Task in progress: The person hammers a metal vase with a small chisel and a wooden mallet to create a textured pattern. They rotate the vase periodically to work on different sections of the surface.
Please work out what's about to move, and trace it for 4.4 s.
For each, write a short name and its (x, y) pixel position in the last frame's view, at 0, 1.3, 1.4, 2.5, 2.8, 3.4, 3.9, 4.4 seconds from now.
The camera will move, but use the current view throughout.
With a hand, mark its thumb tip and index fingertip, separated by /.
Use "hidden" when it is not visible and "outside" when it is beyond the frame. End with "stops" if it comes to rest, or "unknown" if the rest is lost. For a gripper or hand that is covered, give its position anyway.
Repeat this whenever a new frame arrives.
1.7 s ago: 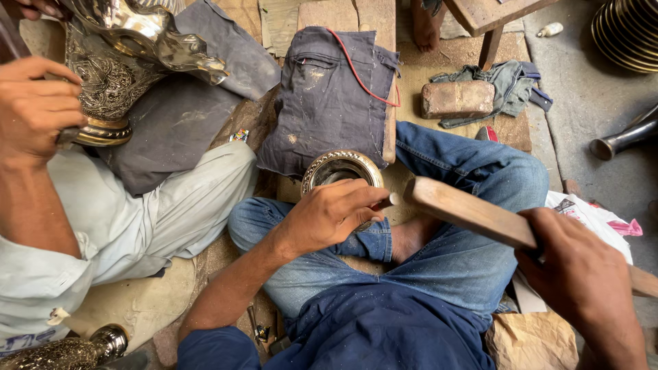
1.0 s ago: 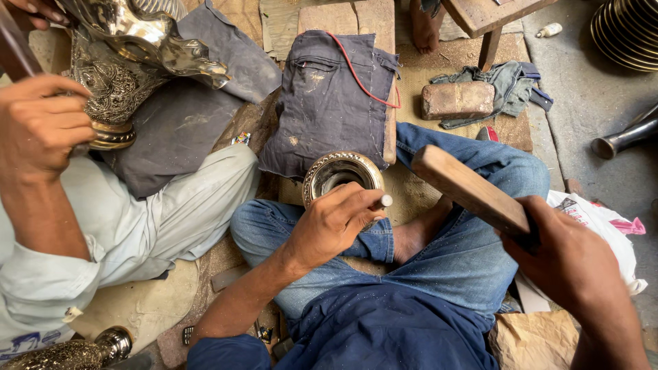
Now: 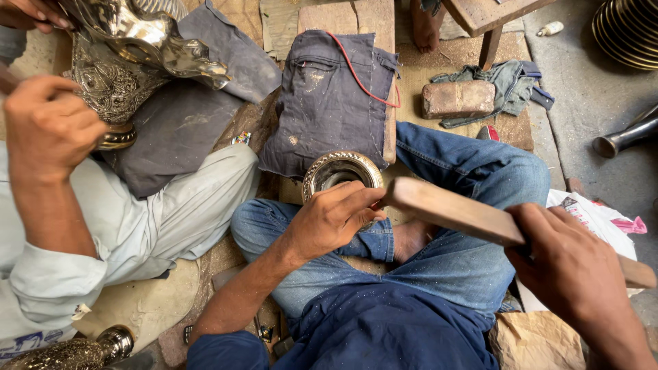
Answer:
engraved shiny metal vase: (342, 180) (342, 180) (342, 180) (342, 180) (317, 196) (404, 195) (487, 227) (498, 225)
flat wooden mallet: (483, 222) (494, 208) (511, 193) (408, 269) stops
short steel chisel: (378, 203) (390, 195) (388, 191) (297, 215) (302, 217) (302, 200) hidden hidden
dark gray cloth cushion: (331, 103) (331, 103) (331, 103) (331, 103) (331, 103) (331, 103) (335, 105) (347, 106)
thin red cord: (358, 79) (358, 79) (358, 79) (358, 79) (358, 79) (358, 79) (356, 69) (373, 66)
left hand: (381, 218)/(382, 191) (383, 213)/(391, 185) (386, 209)/(389, 182) (292, 216)/(294, 203) (312, 215)/(318, 206) (312, 193)/(322, 202) (336, 158)/(342, 152) (338, 155)/(336, 156)
right hand: (513, 250)/(521, 225) (515, 241)/(529, 216) (514, 232)/(535, 202) (421, 248)/(413, 205) (373, 237)/(369, 174) (432, 231)/(446, 178) (457, 203)/(479, 146) (423, 180)/(433, 130)

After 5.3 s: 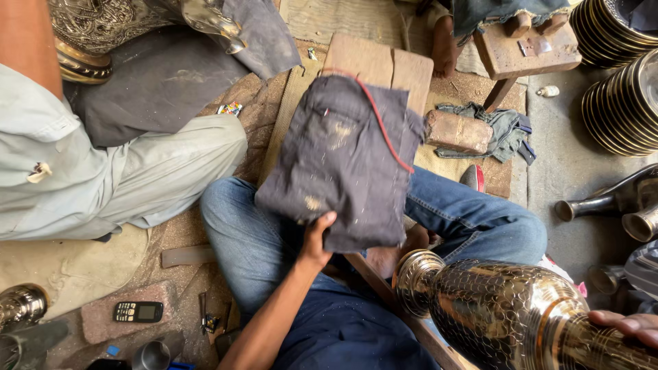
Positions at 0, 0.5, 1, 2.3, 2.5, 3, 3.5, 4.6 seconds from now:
engraved shiny metal vase: (509, 310) (525, 282) (557, 197) (463, 56) (428, 114) (380, 143) (371, 144) (371, 144)
short steel chisel: hidden (276, 259) (378, 110) (333, 172) (330, 179) (293, 138) (298, 117) (208, 204)
dark gray cloth cushion: (344, 159) (343, 190) (344, 191) (355, 191) stops
thin red cord: (379, 121) (371, 137) (385, 146) (368, 173) (350, 186) (350, 197) (350, 196) (363, 210)
left hand: (331, 216)/(340, 207) (298, 275)/(286, 265) (369, 128)/(377, 116) (348, 172)/(341, 163) (346, 193)/(339, 186) (300, 139)/(295, 136) (312, 114)/(308, 118) (218, 204)/(211, 203)
right hand: (434, 185)/(446, 144) (523, 211)/(531, 165) (619, 192)/(612, 137) outside outside (400, 20)/(381, 46) (407, 72)/(426, 55) (393, 270)/(392, 240)

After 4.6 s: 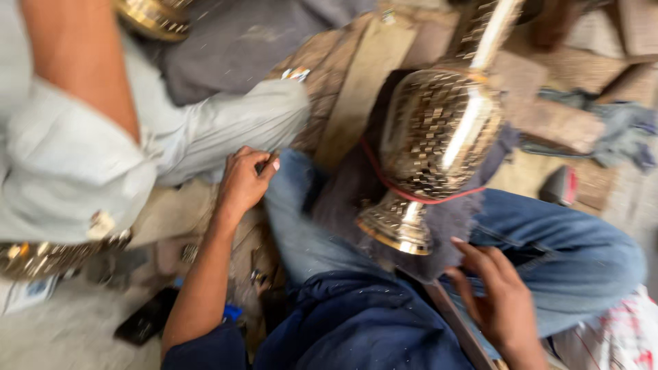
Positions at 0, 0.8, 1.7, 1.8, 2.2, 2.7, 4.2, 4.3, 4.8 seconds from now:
flat wooden mallet: (452, 321) (441, 302) (626, 344) (637, 346) (649, 303) (423, 262) (550, 257) (536, 271) (509, 294)
short steel chisel: (267, 162) (250, 255) hidden hidden hidden hidden hidden hidden hidden
slim steel chisel: hidden hidden (354, 177) (396, 179) (426, 175) (369, 165) (475, 206) (473, 206) (471, 209)
left hand: (276, 164)/(270, 162) (256, 257)/(243, 252) (368, 187)/(363, 150) (409, 190)/(409, 154) (439, 192)/(440, 162) (397, 171)/(379, 154) (462, 195)/(498, 199) (460, 194)/(498, 198) (459, 187)/(499, 200)
right hand: (449, 274)/(457, 244) (442, 314)/(445, 284) (578, 313)/(590, 313) (568, 304)/(582, 300) (540, 292)/(551, 281) (447, 261)/(459, 241) (548, 315)/(592, 307) (550, 307)/(587, 306) (533, 313)/(554, 302)

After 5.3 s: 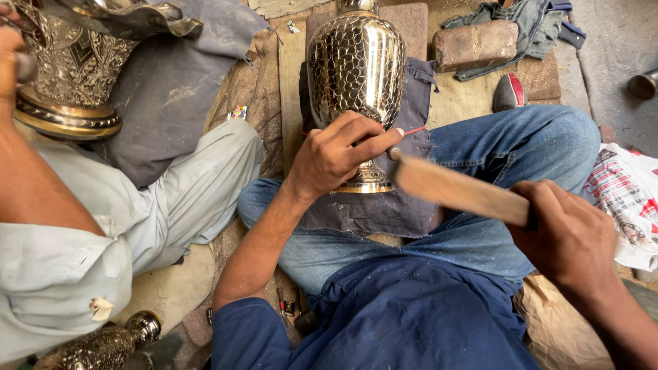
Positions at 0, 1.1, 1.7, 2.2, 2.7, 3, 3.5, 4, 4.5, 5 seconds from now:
flat wooden mallet: (468, 192) (460, 169) (595, 212) (484, 182) (467, 179) (523, 127) (434, 137) (440, 152) (435, 154) (433, 152)
slim steel chisel: (391, 151) hidden (368, 142) (368, 142) (375, 144) (341, 133) hidden hidden hidden hidden
left hand: (371, 139)/(399, 132) (365, 140)/(370, 125) (372, 143)/(376, 126) (361, 142)/(376, 122) (362, 136)/(384, 124) (359, 135)/(354, 116) (359, 135)/(364, 116) (360, 145)/(367, 122) stops
right hand: (508, 206)/(519, 193) (516, 185)/(526, 170) (491, 182)/(527, 166) (499, 190)/(512, 171) (514, 185)/(525, 174) (517, 176)/(551, 160) (493, 132)/(498, 117) (491, 144)/(490, 127) (475, 143)/(477, 125) (474, 141)/(481, 126)

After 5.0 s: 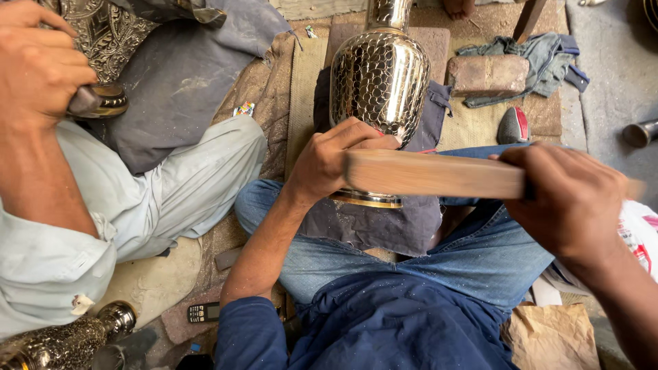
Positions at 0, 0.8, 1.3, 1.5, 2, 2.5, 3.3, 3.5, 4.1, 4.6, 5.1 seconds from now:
flat wooden mallet: (452, 175) (499, 185) (550, 205) (529, 175) (521, 170) (502, 199) (569, 204) (519, 182) (540, 179) (539, 214) (493, 204)
slim steel chisel: hidden (390, 166) (407, 145) (421, 144) (424, 137) (422, 143) (428, 137) (431, 136) (423, 153) (423, 146) (432, 154)
left hand: (382, 162)/(393, 140) (378, 151)/(407, 150) (400, 154)/(415, 135) (406, 155)/(421, 134) (415, 151)/(428, 129) (413, 151)/(430, 127) (418, 151)/(436, 124) (417, 148)/(439, 122) (410, 155)/(426, 140) (407, 153)/(430, 135) (413, 159)/(440, 136)
right hand: (494, 169)/(504, 155) (503, 190)/(522, 184) (492, 219)/(503, 218) (500, 223)/(524, 213) (512, 228)/(543, 214) (503, 245)/(532, 235) (508, 225)/(523, 230) (503, 236)/(524, 221) (514, 230)/(543, 231) (494, 225)/(517, 223) (489, 248)/(514, 240)

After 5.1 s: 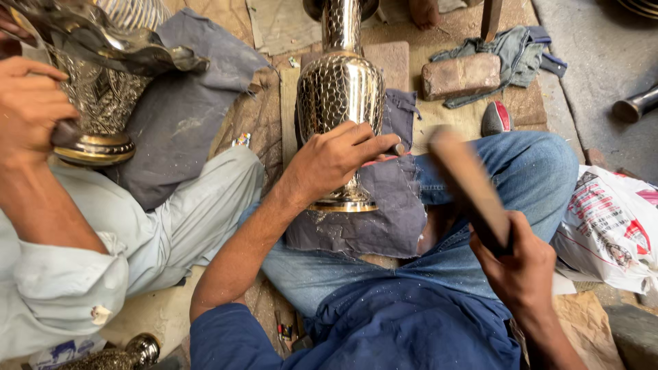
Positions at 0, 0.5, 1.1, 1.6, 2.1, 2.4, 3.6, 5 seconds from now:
flat wooden mallet: (471, 190) (541, 207) (454, 174) (473, 168) (459, 184) (524, 138) (381, 122) (424, 117)
slim steel chisel: (394, 149) (399, 149) (401, 154) (404, 159) (399, 163) (298, 86) hidden hidden
left hand: (379, 157)/(397, 132) (388, 166)/(398, 139) (388, 165)/(403, 146) (379, 158)/(407, 148) (377, 160)/(405, 155) (321, 94)/(310, 62) (345, 140)/(344, 117) (349, 124)/(352, 88)
right hand: (474, 234)/(496, 222) (461, 214)/(471, 215) (455, 207)/(473, 193) (455, 199)/(475, 190) (453, 216)/(471, 200) (480, 185)/(493, 174) (452, 128)/(458, 93) (474, 116)/(477, 90)

